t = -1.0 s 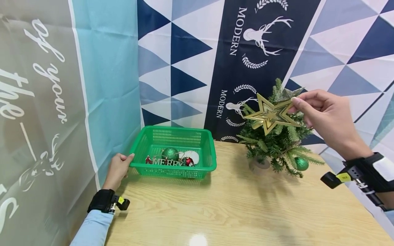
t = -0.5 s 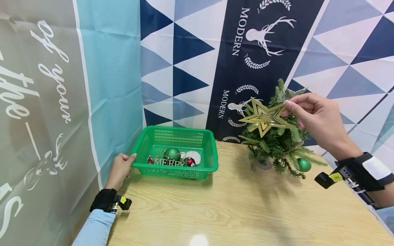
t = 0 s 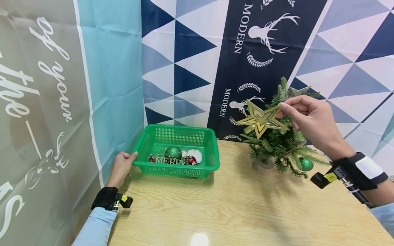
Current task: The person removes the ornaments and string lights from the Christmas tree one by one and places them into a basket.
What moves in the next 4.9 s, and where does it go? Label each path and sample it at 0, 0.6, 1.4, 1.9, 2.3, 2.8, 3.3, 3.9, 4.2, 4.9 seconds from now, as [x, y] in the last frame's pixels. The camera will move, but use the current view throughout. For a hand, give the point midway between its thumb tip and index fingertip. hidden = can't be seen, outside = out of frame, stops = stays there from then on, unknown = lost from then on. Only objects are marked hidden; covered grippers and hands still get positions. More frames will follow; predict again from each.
gold outlined star ornament: [262, 120] [254, 123] [248, 127] [245, 128] [243, 129] [238, 130] [231, 131] [227, 135] [223, 137] [215, 141]
right hand: [288, 109] [280, 112] [273, 116] [268, 117] [266, 119] [260, 120] [253, 122] [248, 125] [244, 127] [235, 131]

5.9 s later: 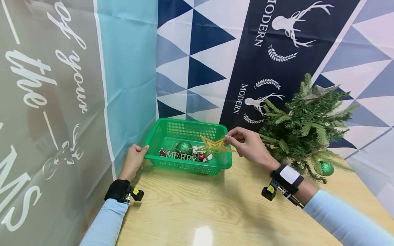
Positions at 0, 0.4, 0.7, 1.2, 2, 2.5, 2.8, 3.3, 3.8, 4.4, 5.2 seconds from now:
gold outlined star ornament: [215, 146] [202, 153] stops
silver glitter star topper: [322, 93] [322, 93] [322, 93] [321, 92] [321, 91] [330, 75] [315, 78] [282, 98] [265, 112] [254, 116] [248, 119]
right hand: [233, 138] [237, 133] [266, 114] [353, 79] [343, 84] [356, 70] [345, 74] [311, 94] [290, 107] [277, 109] [269, 115]

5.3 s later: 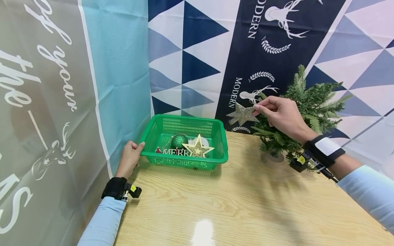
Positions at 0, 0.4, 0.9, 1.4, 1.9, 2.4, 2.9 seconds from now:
silver glitter star topper: [242, 114] [237, 117] [235, 119] [231, 123] [228, 128] [225, 133] [201, 148]
right hand: [262, 109] [256, 112] [251, 114] [245, 116] [240, 121] [235, 126] unknown

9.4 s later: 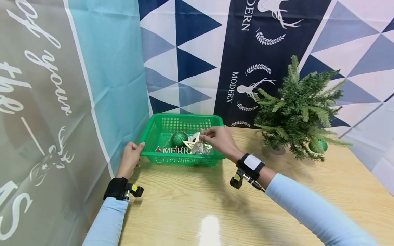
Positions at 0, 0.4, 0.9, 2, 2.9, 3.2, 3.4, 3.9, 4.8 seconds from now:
beige ribbon bow: [199, 140] [191, 142] hidden hidden hidden hidden hidden hidden hidden
green glitter ball ornament: [319, 146] [319, 146] [319, 146] [319, 146] [321, 148] [324, 143] [324, 140] [336, 150] [354, 159]
right hand: [208, 138] [200, 139] [225, 155] [335, 135] [341, 135] [343, 132] [346, 129] [359, 137] [379, 142]

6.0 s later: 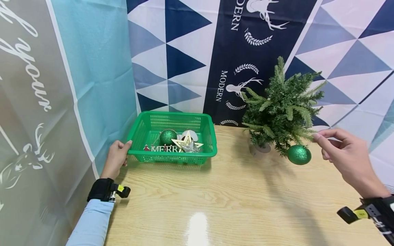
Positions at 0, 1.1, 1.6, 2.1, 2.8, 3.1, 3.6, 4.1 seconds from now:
green glitter ball ornament: [299, 154] [259, 146] [247, 144] [238, 143] [227, 142] [220, 140] [211, 136] [207, 137]
right hand: [321, 139] [277, 130] [263, 129] [251, 128] [239, 126] [233, 125] [222, 123] [217, 124]

